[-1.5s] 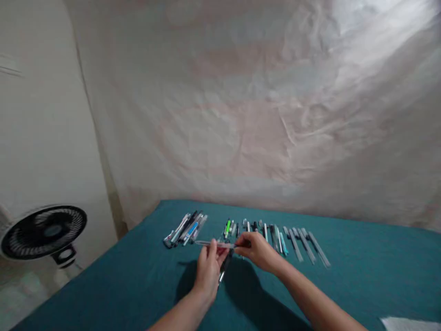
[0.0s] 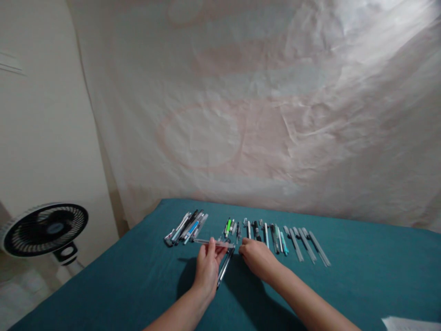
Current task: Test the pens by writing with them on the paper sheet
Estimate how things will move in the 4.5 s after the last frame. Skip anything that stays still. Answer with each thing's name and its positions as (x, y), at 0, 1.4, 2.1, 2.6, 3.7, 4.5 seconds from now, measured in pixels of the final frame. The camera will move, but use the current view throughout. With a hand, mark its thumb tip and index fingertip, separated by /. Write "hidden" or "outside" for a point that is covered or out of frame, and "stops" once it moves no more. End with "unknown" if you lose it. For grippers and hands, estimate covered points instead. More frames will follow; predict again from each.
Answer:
translucent gray pen: (215, 243) (220, 242) (218, 242) (207, 241) (214, 242) (246, 258)
thin ink refill: hidden hidden hidden (255, 252) (247, 277) (247, 282)
left hand: (213, 239)/(217, 243) (222, 241)/(223, 239) (217, 240)/(220, 238) (206, 238)/(210, 238) (212, 239)/(216, 238) (240, 256)/(248, 263)
right hand: (247, 253)/(244, 258) (234, 263)/(234, 265) (239, 266)/(234, 260) (271, 266)/(270, 271) (249, 284)/(241, 269) (242, 234)/(245, 243)

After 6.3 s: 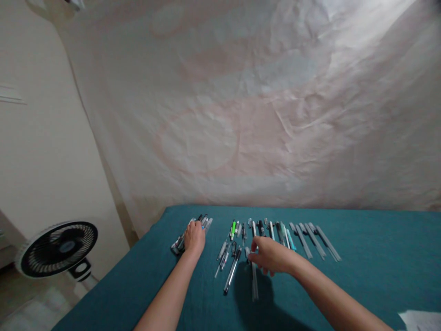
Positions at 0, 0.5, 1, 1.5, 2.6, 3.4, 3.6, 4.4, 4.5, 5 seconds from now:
blue and white pen: (203, 224) (206, 218) (290, 275) (291, 278) (289, 275) (287, 276) (288, 277) (288, 276) (287, 276) (283, 285)
left hand: (204, 229)/(202, 226) (209, 221)/(204, 226) (288, 269)/(293, 279) (292, 279)/(290, 284) (286, 273)/(294, 284) (284, 271)/(293, 283) (285, 272)/(293, 284) (285, 274)/(294, 288) (285, 274)/(293, 287) (282, 271)/(293, 285)
right hand: (251, 256)/(252, 254) (265, 247)/(268, 250) (287, 251)/(291, 263) (289, 253)/(291, 267) (292, 251)/(289, 259) (292, 251)/(285, 253) (290, 251)/(291, 262) (292, 251)/(291, 258) (291, 251)/(288, 256) (291, 251)/(284, 249)

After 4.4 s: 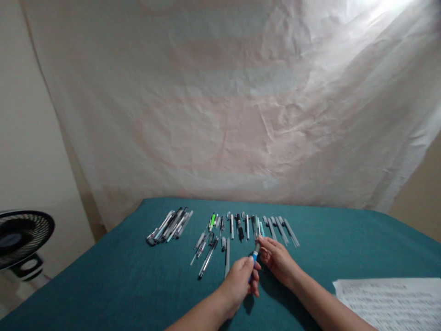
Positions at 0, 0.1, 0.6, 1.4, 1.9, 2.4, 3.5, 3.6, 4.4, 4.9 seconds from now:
blue and white pen: (255, 257) (254, 256) (252, 264) (254, 278) (258, 279) (254, 271) (246, 273) (247, 274) (240, 258) (247, 261)
white and gray pen grip section: hidden hidden hidden (272, 231) (233, 252) stops
thin ink refill: hidden hidden hidden (261, 250) (256, 247) (250, 240) (250, 245) (252, 243) (245, 248) hidden
left hand: (253, 257)/(259, 268) (253, 257)/(259, 268) (251, 254)/(259, 266) (255, 261)/(262, 269) (256, 263)/(262, 266) (249, 255)/(256, 256) (252, 257)/(254, 267) (255, 260)/(256, 269) (241, 256)/(249, 259) (246, 263)/(257, 269)
right hand: (261, 238)/(260, 244) (260, 238)/(258, 242) (260, 237)/(255, 236) (277, 221)/(274, 216) (230, 242)/(234, 245) (243, 228)/(242, 237) (250, 235)/(250, 237) (253, 231)/(254, 232) (244, 243)/(246, 249) (237, 252)/(241, 263)

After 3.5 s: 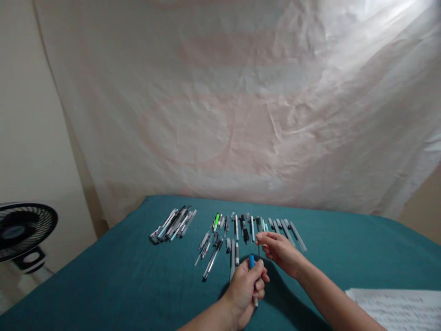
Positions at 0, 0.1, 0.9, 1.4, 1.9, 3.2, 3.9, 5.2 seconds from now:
blue and white pen: (254, 276) (255, 277) (248, 261) (255, 264) (242, 256) (245, 261) stops
translucent gray pen: (188, 223) (188, 223) (188, 223) (188, 223) (188, 223) (188, 223) (200, 216) (275, 268)
thin ink refill: (258, 247) (261, 245) (252, 250) hidden hidden (243, 273) stops
left hand: (262, 260)/(263, 270) (265, 263)/(265, 273) (251, 259)/(258, 262) (257, 266)/(267, 273) (239, 246)/(246, 243) (190, 227)/(190, 221) (197, 223)/(198, 221) (279, 270)/(279, 276)
right hand: (259, 237)/(258, 238) (262, 233)/(262, 234) (252, 245)/(253, 250) (245, 254)/(249, 265) (245, 266)/(243, 267) (252, 253)/(248, 256) (255, 244)/(252, 246) (268, 238)/(261, 244)

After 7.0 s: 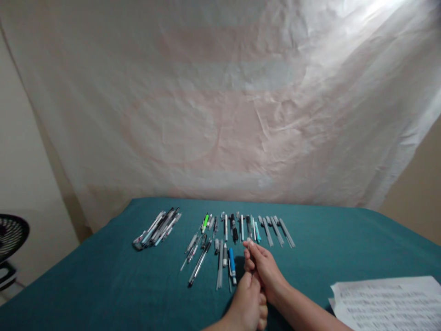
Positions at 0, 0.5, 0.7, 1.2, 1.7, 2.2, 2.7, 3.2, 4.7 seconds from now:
translucent gray pen: (252, 263) (254, 270) (253, 270) (255, 271) (251, 269) (257, 268) (226, 250) (224, 251) (220, 245)
translucent pen cap: hidden hidden (250, 238) (240, 249) stops
left hand: (259, 263)/(264, 280) (259, 267)/(264, 287) (259, 269)/(265, 289) (261, 273)/(268, 290) (256, 269)/(262, 285) (253, 265)/(262, 272) (240, 253)/(242, 249) (237, 253)/(239, 248) (232, 248)/(234, 250)
right hand: (250, 241)/(245, 246) (253, 234)/(247, 239) (254, 234)/(250, 237) (241, 247)/(245, 252) (245, 242)/(244, 251) (255, 234)/(253, 241) (256, 237)/(246, 253) (248, 248)/(240, 256) (245, 251)/(244, 266)

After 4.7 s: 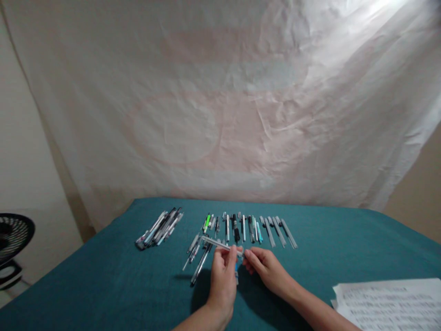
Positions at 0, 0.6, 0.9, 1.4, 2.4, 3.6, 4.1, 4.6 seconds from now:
translucent gray pen: (222, 246) (222, 246) (222, 245) (213, 250) (211, 251) (197, 247) (202, 248) (207, 250)
thin ink refill: hidden hidden hidden hidden hidden (245, 264) (255, 264) (247, 270)
left hand: (234, 248)/(236, 251) (233, 248)/(235, 249) (233, 248)/(234, 250) (224, 249)/(223, 252) (222, 254)/(222, 254) (209, 250)/(211, 251) (214, 252)/(216, 253) (217, 252)/(220, 255)
right hand: (248, 251)/(246, 267) (244, 257)/(245, 259) (245, 255)/(244, 262) (250, 260)/(245, 258) (247, 262)/(241, 260) (269, 270)/(263, 273) (275, 282)/(273, 284) (255, 291)/(259, 312)

